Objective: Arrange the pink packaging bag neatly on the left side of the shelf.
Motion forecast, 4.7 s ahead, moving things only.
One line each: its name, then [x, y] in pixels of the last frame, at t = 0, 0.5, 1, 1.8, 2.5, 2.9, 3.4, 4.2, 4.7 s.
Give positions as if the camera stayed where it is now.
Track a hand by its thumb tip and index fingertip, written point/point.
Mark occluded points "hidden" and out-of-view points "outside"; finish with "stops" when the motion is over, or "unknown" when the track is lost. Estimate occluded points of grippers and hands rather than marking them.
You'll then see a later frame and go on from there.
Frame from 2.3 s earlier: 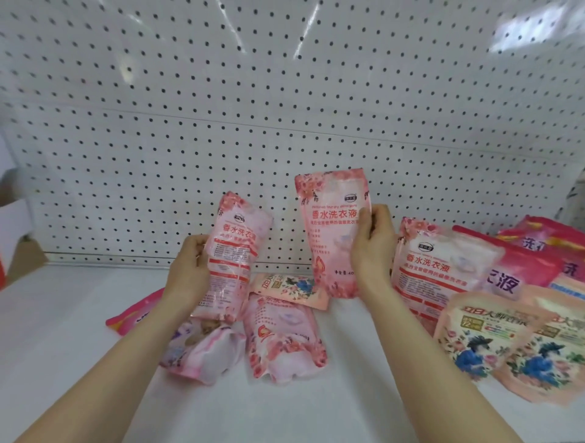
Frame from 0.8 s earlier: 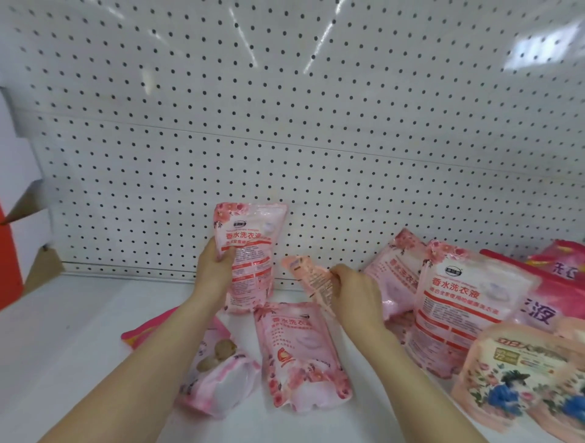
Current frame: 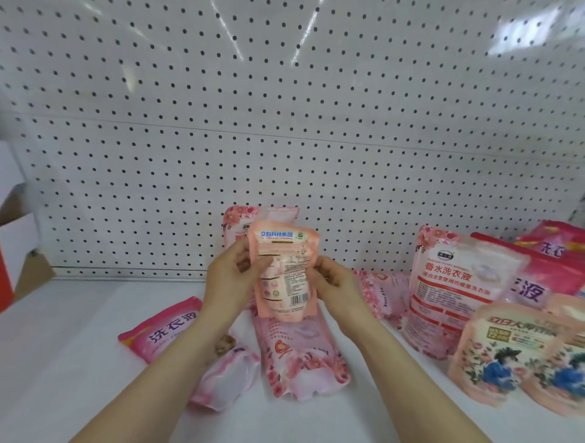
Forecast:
light pink floral detergent pouch: [384, 292] [401, 299] [329, 331] [359, 339] [298, 275] [315, 272] [303, 254] [303, 217] [303, 217]
light pink floral detergent pouch: [302, 354] [302, 354] [302, 354] [302, 354] [302, 354] [302, 354] [302, 354] [292, 397] [308, 309]
light pink floral detergent pouch: [454, 290] [454, 290] [454, 290] [442, 296] [347, 261] [365, 254] stops
small peach detergent pouch: [283, 271] [180, 251] [200, 261] stops
magenta baby detergent pouch: [187, 352] [187, 352] [187, 352] [187, 352] [187, 352] [187, 352] [187, 352] [191, 368] [201, 356]
left hand: [269, 259]/[267, 241] [163, 243]/[156, 241] [185, 261]/[166, 231] [352, 324]/[317, 280] [277, 266]/[280, 243] [296, 255]/[292, 231] [308, 344]/[294, 348] [168, 335]/[144, 301] [162, 321]/[129, 298]
right hand: [308, 272]/[298, 266] [365, 299]/[369, 279] [336, 316]/[314, 313] [467, 249]/[465, 232] [349, 212]/[342, 212] [330, 216]/[328, 220] [324, 225]/[317, 201] [275, 354]/[294, 330] [304, 252]/[317, 243]

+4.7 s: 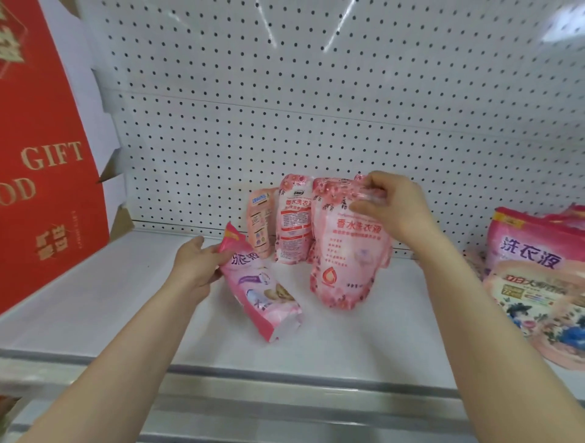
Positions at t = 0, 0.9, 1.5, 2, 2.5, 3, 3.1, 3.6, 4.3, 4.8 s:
light pink floral detergent pouch: [350, 248] [336, 236] stops
small peach detergent pouch: [459, 265] [466, 266] [379, 296] [375, 298] [384, 263] [397, 268] [404, 267] [418, 277] [382, 301] [83, 273]
small peach detergent pouch: [521, 297] [521, 297] [521, 297] [521, 297] [521, 297] [521, 297] [512, 305] [530, 310] [455, 294] [222, 271]
magenta baby detergent pouch: [259, 285] [286, 232] [279, 235] [277, 235] [277, 233] [278, 226] stops
left hand: [231, 255]/[202, 239] [271, 214]/[271, 191] [272, 237]/[261, 215] [266, 234]/[259, 213] [260, 234]/[263, 199] [379, 267]/[363, 219] [386, 264]/[367, 216] [393, 266]/[371, 254] [348, 305]/[327, 285] [94, 280]/[74, 263]
right hand: [348, 206]/[360, 198] [423, 269]/[443, 254] [381, 296]/[381, 310] [393, 278]/[400, 277] [386, 238]/[387, 230] [509, 246]/[521, 233] [516, 255]/[528, 265] [534, 273]/[548, 259] [451, 293]/[454, 277] [227, 256]/[228, 246]

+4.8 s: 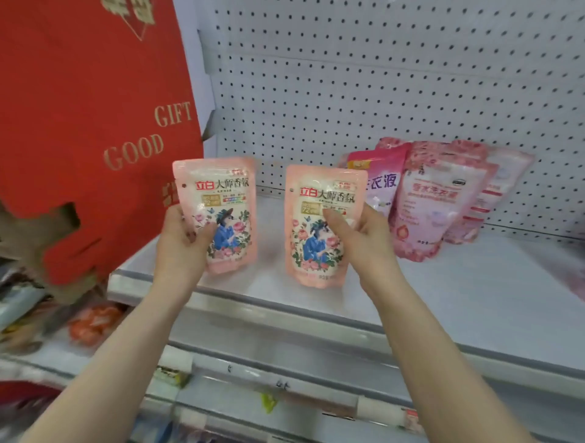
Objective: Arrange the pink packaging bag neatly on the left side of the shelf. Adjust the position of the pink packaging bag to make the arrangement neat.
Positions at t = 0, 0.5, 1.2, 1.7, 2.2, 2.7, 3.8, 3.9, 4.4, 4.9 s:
small peach detergent pouch: hidden [337, 185] [337, 185] [337, 185] [337, 185] [337, 185] [309, 215] [306, 217] [233, 190] [231, 181]
small peach detergent pouch: [218, 215] [195, 191] [212, 177] [231, 155] [225, 155] [224, 161] stops
small peach detergent pouch: [322, 227] [256, 174] [237, 149] [231, 131] stops
left hand: [213, 224]/[199, 208] [190, 206]/[185, 195] [204, 191]/[200, 184] [229, 204]/[231, 182] [229, 203]/[227, 178] [277, 228]/[284, 212] [297, 258]/[306, 229] [281, 253]/[286, 225] [224, 221]/[225, 195] [214, 214]/[222, 190]
right hand: [328, 212]/[327, 204] [259, 164]/[258, 168] [245, 124]/[243, 123] [245, 141]/[244, 148] [252, 149]/[251, 145] [321, 243]/[320, 234] [294, 198]/[313, 192] [306, 193]/[313, 198] [237, 168]/[235, 154] [242, 159]/[243, 140]

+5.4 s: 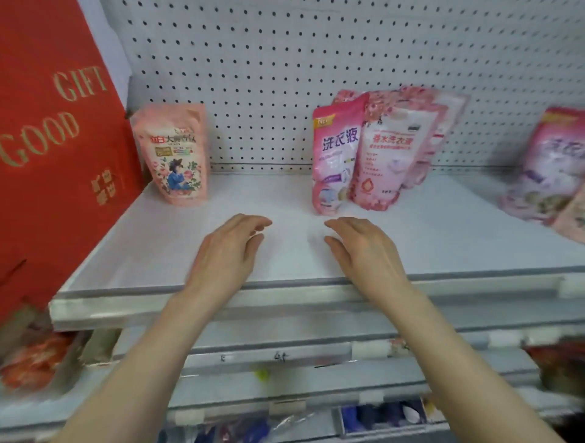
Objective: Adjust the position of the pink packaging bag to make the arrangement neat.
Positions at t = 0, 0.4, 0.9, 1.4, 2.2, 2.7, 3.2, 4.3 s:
small peach detergent pouch: hidden outside outside outside [509, 212] [508, 198] [427, 226] [130, 216]
small peach detergent pouch: hidden outside outside outside outside outside [527, 228] [209, 174]
left hand: [258, 238]/[268, 224] [399, 261]/[411, 242] outside outside [531, 229]/[510, 208] [532, 216]/[520, 200] [445, 248]/[440, 231] [122, 230]/[107, 213]
right hand: [332, 241]/[332, 228] [498, 282]/[499, 264] outside outside outside outside [542, 232]/[543, 227] [209, 160]/[215, 151]

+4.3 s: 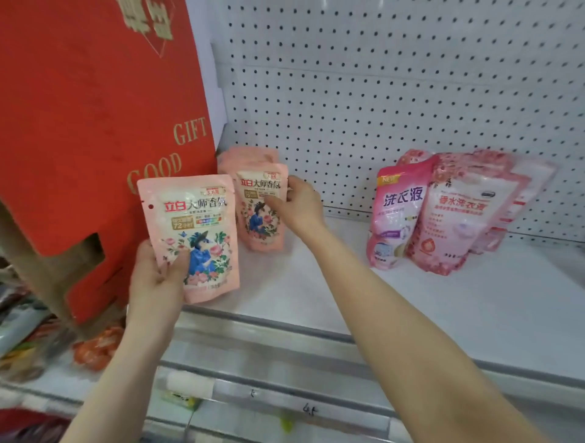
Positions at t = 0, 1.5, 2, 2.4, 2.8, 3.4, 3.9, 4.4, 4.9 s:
light pink floral detergent pouch: [462, 219] [462, 219] [462, 219] [456, 215] [494, 226] [470, 230] [448, 219] [491, 223] [507, 219]
small peach detergent pouch: [192, 237] [229, 215] [223, 217] stops
small peach detergent pouch: [261, 206] [237, 175] [237, 175] [237, 175] [237, 175] [237, 175] [237, 175] [237, 175] hidden
magenta baby detergent pouch: [399, 212] [399, 212] [399, 212] [392, 212] [374, 214] [367, 213] [365, 213] [361, 214] [419, 226]
left hand: [185, 250]/[176, 234] [227, 248]/[223, 217] [338, 242]/[338, 217] [381, 212]/[376, 204] [358, 209]/[359, 207] [353, 209]/[349, 212] [352, 209]/[349, 212] [346, 211]/[344, 214] [414, 221]/[401, 231]
right hand: [264, 196]/[270, 188] [261, 178]/[257, 166] [484, 210]/[480, 186] [490, 178]/[495, 184] [541, 177]/[527, 167] [490, 195]/[472, 178] [460, 168]/[469, 178] [515, 172]/[518, 180] outside

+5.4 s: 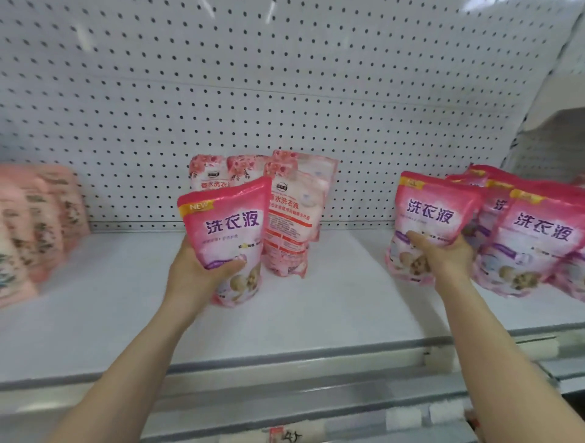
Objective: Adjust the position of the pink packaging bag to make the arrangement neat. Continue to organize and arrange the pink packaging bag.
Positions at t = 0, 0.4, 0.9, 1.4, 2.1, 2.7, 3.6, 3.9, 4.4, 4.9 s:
magenta baby detergent pouch: [229, 242] [216, 250] [124, 262] [91, 272] [106, 272] [138, 251] [144, 215] [140, 217] [140, 217] hidden
magenta baby detergent pouch: [430, 228] [411, 243] [278, 237] [164, 215] [154, 194] [143, 164] [143, 164] [143, 164] [143, 164] hidden
left hand: [245, 266]/[222, 233] [236, 268]/[218, 254] [122, 283]/[100, 259] [68, 290]/[47, 268] [80, 282]/[62, 260] [112, 267]/[88, 237] [130, 269]/[122, 237] [163, 278]/[166, 248] [335, 272]/[343, 252] [449, 226]/[420, 206]
right hand: [407, 234]/[432, 232] [396, 248]/[406, 239] [256, 253]/[264, 232] [143, 217]/[150, 210] [132, 158]/[129, 161] [96, 186]/[112, 194] [151, 170]/[142, 151] [274, 212]/[265, 192] [503, 229]/[528, 196] [517, 239]/[520, 236]

